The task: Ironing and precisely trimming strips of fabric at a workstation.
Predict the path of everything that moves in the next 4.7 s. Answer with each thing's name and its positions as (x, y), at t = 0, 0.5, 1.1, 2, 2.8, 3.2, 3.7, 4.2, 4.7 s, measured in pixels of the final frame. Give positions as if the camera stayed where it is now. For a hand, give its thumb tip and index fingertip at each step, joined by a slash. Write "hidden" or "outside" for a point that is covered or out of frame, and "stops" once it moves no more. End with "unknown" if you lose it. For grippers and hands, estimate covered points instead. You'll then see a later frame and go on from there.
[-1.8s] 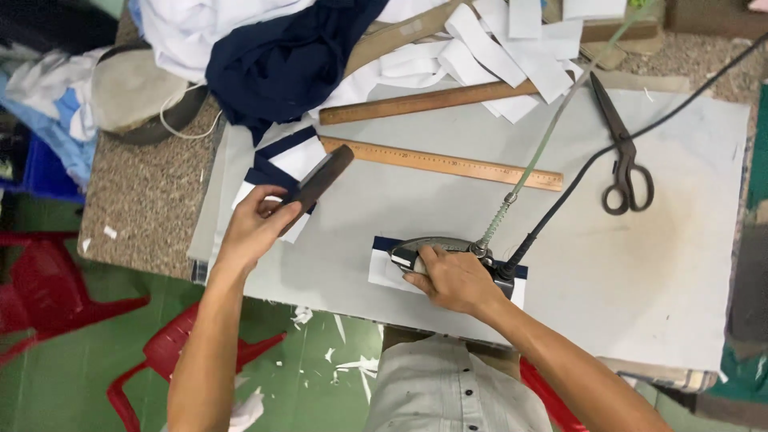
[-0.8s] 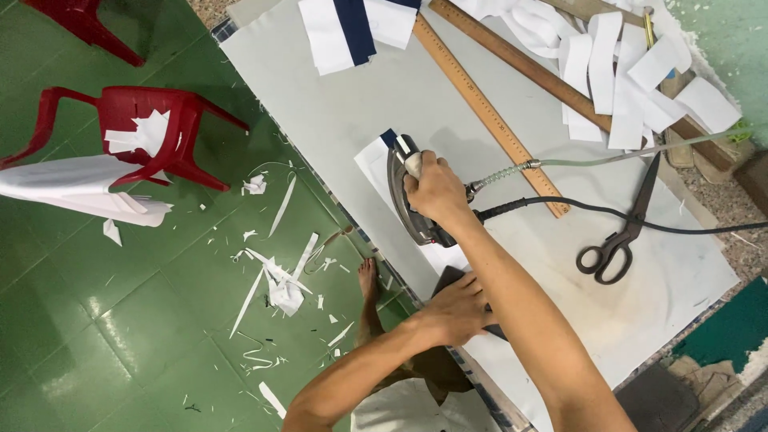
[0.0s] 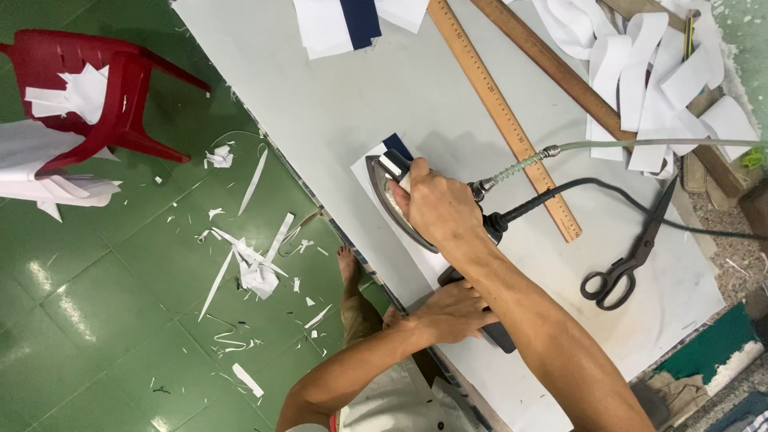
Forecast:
steam iron: (422, 204) (420, 210) (424, 218) (412, 194) (402, 191) (415, 210) (421, 216) (413, 201) (407, 191)
black rectangular pressing block: (480, 308) (490, 316) (488, 321) (495, 323) (482, 311) (468, 300) (472, 308) stops
left hand: (482, 338)/(508, 310) (494, 335)/(517, 322) (491, 336)/(489, 308) (493, 325)/(480, 279) (504, 325)/(511, 318) (479, 304)/(473, 304) (491, 349)/(495, 308) (490, 349)/(504, 306) (492, 312)/(493, 307)
right hand: (392, 183)/(422, 182) (391, 186)/(412, 167) (398, 194)/(427, 194) (381, 181)/(415, 171) (374, 167)/(400, 162) (386, 187)/(413, 187) (392, 194)/(422, 195) (383, 183)/(415, 180) (376, 176)/(407, 173)

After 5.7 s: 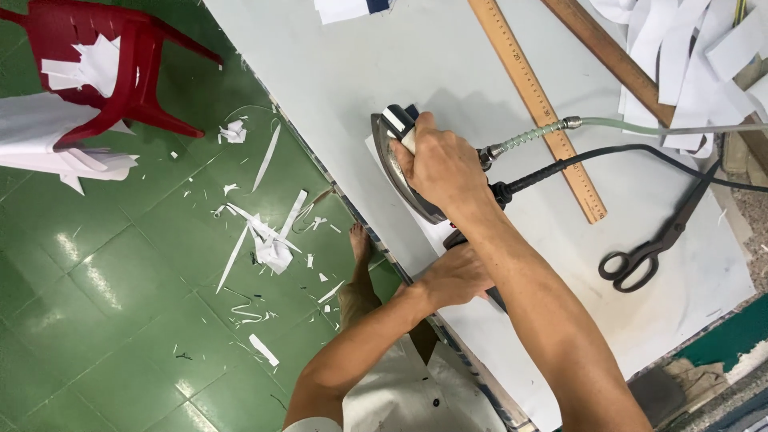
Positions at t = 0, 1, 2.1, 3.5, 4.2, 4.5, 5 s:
steam iron: (422, 166) (426, 167) (443, 166) (553, 341) (556, 379) (552, 392) (542, 377)
black rectangular pressing block: (479, 269) (479, 270) (481, 271) (468, 218) (419, 151) (433, 194) (476, 298)
left hand: (490, 288)/(503, 270) (491, 288)/(507, 266) (481, 284)/(502, 264) (436, 217)/(485, 214) (392, 158)/(440, 137) (408, 199)/(454, 182) (450, 288)/(495, 285)
right hand: (397, 144)/(424, 135) (394, 144)/(427, 139) (403, 147)/(434, 139) (548, 322)/(570, 336) (542, 410)/(576, 396) (539, 427)/(577, 413) (534, 420)/(568, 402)

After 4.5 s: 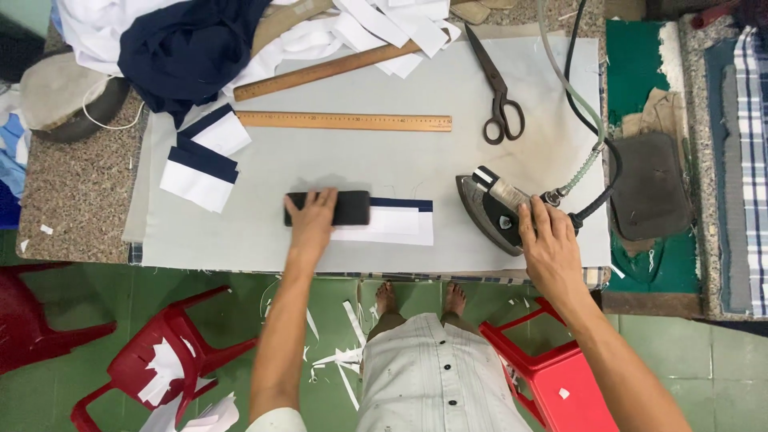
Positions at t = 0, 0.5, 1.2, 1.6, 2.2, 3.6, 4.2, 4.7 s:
steam iron: (504, 212) (495, 212) (495, 200) (426, 176) (322, 186) (367, 187) (366, 184) (341, 179)
black rectangular pressing block: (326, 208) (421, 224) (247, 198) (220, 183) (216, 200) (199, 203) (200, 202) (204, 210)
left hand: (327, 226)/(334, 189) (411, 237)/(428, 203) (265, 218)/(248, 182) (249, 188)/(218, 170) (259, 196)/(211, 189) (263, 210)/(236, 197) (222, 207)/(183, 202) (227, 218)/(189, 216)
right hand: (534, 240)/(525, 203) (533, 241)/(520, 204) (483, 187)/(498, 172) (412, 175)/(421, 146) (290, 196)/(307, 180) (343, 193)/(363, 174) (340, 191)/(362, 177) (315, 188)/(328, 168)

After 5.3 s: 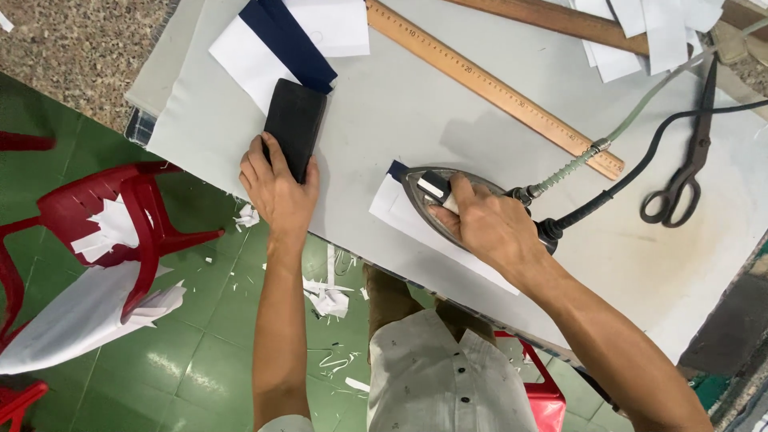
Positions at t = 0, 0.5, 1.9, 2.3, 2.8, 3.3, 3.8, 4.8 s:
steam iron: (466, 210) (458, 202) (516, 255) (503, 252) (557, 306) (646, 327) stops
black rectangular pressing block: (289, 138) (293, 134) (367, 171) (376, 176) (432, 223) (500, 270) (500, 269) (494, 255)
left hand: (310, 160)/(266, 134) (314, 159)/(268, 133) (338, 183)/(382, 150) (350, 185)/(393, 154) (404, 230)/(448, 204) (474, 275)/(515, 251) (471, 275)/(514, 252) (460, 261)/(507, 238)
right hand: (432, 209)/(459, 179) (420, 205)/(449, 182) (481, 255)/(514, 247) (465, 249)/(496, 234) (525, 302)/(552, 291) (640, 373)/(679, 339) (644, 370)/(664, 344) (650, 349)/(676, 303)

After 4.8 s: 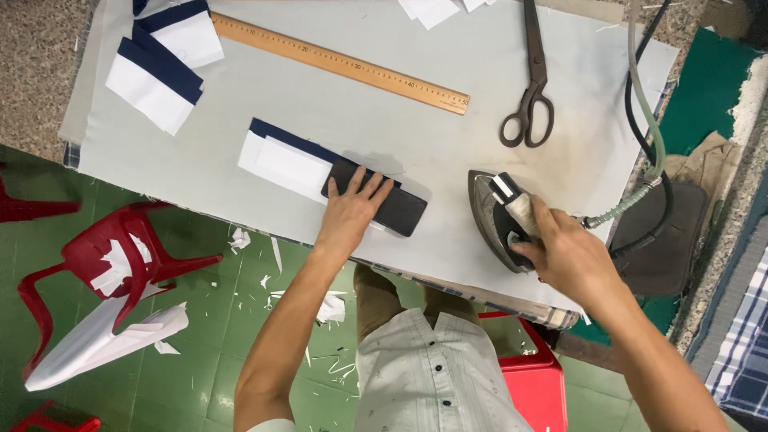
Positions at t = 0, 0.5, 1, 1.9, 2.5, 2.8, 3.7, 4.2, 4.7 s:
steam iron: (516, 223) (518, 212) (271, 134) (256, 140) (254, 154) (249, 151) (243, 146) (243, 142) (260, 67)
black rectangular pressing block: (374, 197) (232, 135) (129, 118) (141, 177) (343, 196) (348, 195) (352, 191) (367, 189) (309, 148)
left hand: (350, 210)/(387, 179) (250, 171)/(237, 123) (184, 141)/(153, 120) (206, 201)/(173, 183) (379, 197)/(385, 175) (382, 192)/(391, 182) (393, 187)/(399, 173) (402, 191)/(412, 177) (322, 173)/(345, 138)
right hand: (525, 246)/(540, 197) (500, 205)/(524, 175) (247, 139)/(262, 114) (228, 146)/(249, 126) (220, 160)/(243, 144) (215, 160)/(239, 145) (211, 156)/(231, 136) (214, 153)/(232, 131) (236, 111)/(252, 66)

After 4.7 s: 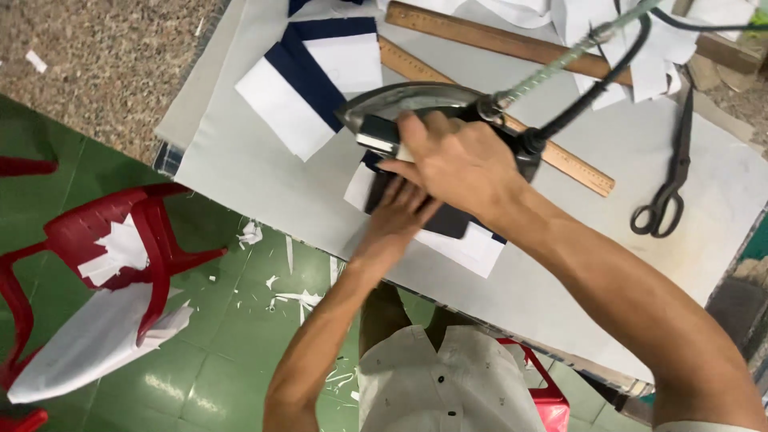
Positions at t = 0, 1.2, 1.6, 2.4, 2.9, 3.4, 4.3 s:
steam iron: (432, 130) (471, 240) (470, 230) (614, 369) (656, 368) (673, 387) (648, 367)
black rectangular pressing block: (420, 206) (351, 175) (357, 179) (517, 294) (596, 245) stops
long white and navy fabric strip: (427, 221) (427, 221) (427, 221) (427, 221) (414, 238) (420, 244) (449, 280)
left hand: (404, 221)/(441, 193) (337, 187)/(368, 158) (339, 189)/(373, 158) (471, 286)/(507, 257) (479, 279)/(476, 271) (464, 324)/(459, 301) (407, 285)/(401, 260)
right hand: (386, 170)/(419, 124) (437, 245)/(459, 222) (434, 232)/(462, 221) (603, 356)/(623, 356) (649, 376)/(687, 364) (636, 390)/(697, 385) (652, 354)/(697, 347)

